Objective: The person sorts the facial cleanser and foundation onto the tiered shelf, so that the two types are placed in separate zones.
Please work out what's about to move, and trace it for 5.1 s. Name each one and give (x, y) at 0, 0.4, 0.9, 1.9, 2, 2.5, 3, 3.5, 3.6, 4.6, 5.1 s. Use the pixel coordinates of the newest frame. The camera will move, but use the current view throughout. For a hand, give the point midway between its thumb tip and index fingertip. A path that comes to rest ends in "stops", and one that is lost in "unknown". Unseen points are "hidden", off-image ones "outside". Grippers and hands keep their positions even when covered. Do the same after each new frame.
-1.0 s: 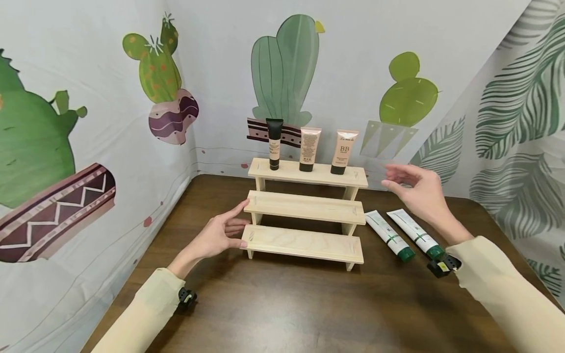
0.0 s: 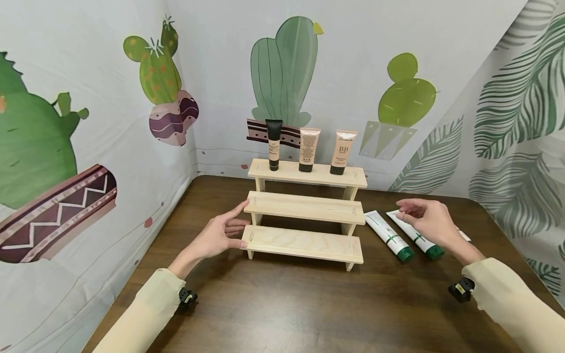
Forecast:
white cleanser tube with green cap: (388, 235) (388, 235) (388, 235) (388, 239) (388, 239) (387, 242) (387, 243) (387, 241) (388, 240) (394, 230) (397, 218)
right hand: (400, 211) (398, 219) (392, 227) (392, 235) (391, 236) (390, 239) (390, 242) (391, 241) (392, 241) (401, 230) (404, 222)

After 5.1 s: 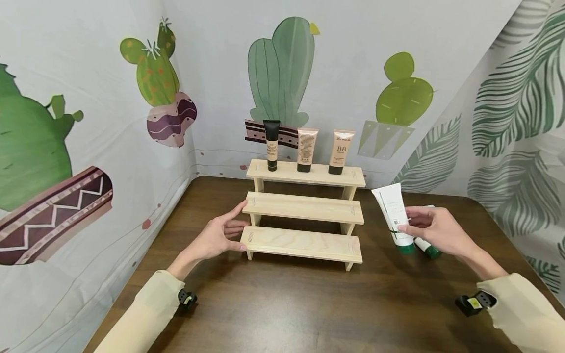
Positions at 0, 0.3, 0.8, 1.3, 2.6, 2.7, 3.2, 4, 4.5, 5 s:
white cleanser tube with green cap: (395, 218) (394, 208) (375, 197) (330, 195) (281, 177) (278, 177) (272, 179) stops
right hand: (403, 221) (399, 212) (378, 202) (333, 198) (283, 180) (280, 180) (275, 181) (272, 181) (272, 182) (292, 186)

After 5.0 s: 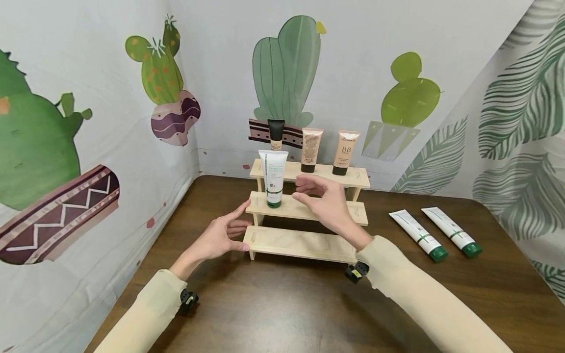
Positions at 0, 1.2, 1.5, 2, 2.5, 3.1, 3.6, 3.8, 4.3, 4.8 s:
white cleanser tube with green cap: (418, 234) (418, 234) (418, 234) (418, 235) (416, 237) (414, 239) (414, 240) (414, 241) (413, 243) (410, 244)
right hand: (296, 187) (417, 215) (425, 223) (426, 227) (420, 232) (419, 235) (417, 237) (415, 239) (415, 243) (411, 244)

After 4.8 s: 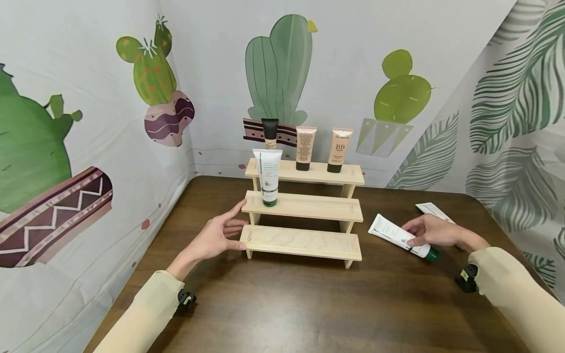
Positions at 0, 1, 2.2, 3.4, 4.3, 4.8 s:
white cleanser tube with green cap: (403, 238) (396, 229) (396, 203) (343, 185) (310, 180) (307, 180)
right hand: (406, 239) (401, 232) (401, 207) (345, 190) (313, 183) (309, 182)

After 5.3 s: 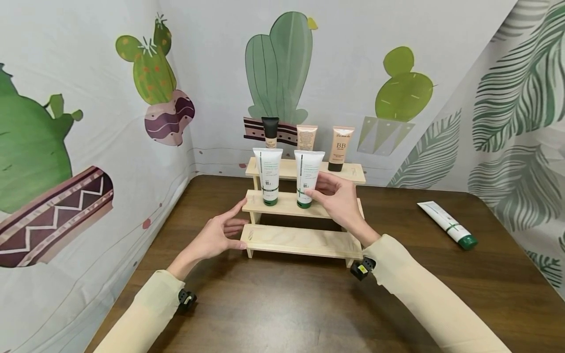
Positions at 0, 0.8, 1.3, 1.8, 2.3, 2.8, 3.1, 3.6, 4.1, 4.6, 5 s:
white cleanser tube with green cap: (446, 224) (446, 224) (446, 224) (446, 224) (446, 224) (446, 224) (446, 224) (446, 224) (446, 223) (441, 228) (432, 234)
right hand: (309, 182) (319, 186) (348, 202) (385, 210) (426, 210) (453, 216) (458, 216) (457, 219) (453, 221) (446, 226) (437, 232)

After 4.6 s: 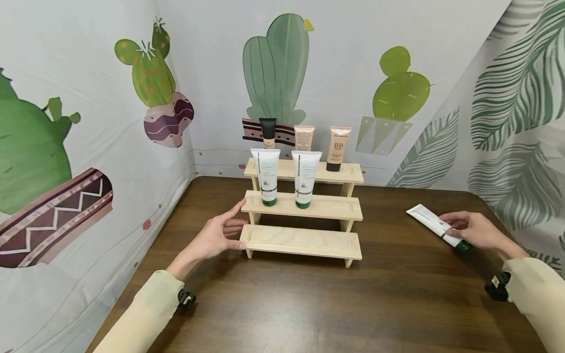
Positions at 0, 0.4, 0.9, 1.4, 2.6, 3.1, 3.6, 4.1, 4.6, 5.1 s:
white cleanser tube with green cap: (438, 227) (428, 233) (423, 235) (420, 239) (412, 243) (412, 243) (411, 240) (402, 233) (396, 218) (383, 201)
right hand: (446, 226) (436, 231) (431, 232) (426, 236) (418, 244) (419, 246) (417, 244) (409, 235) (406, 222) (392, 204)

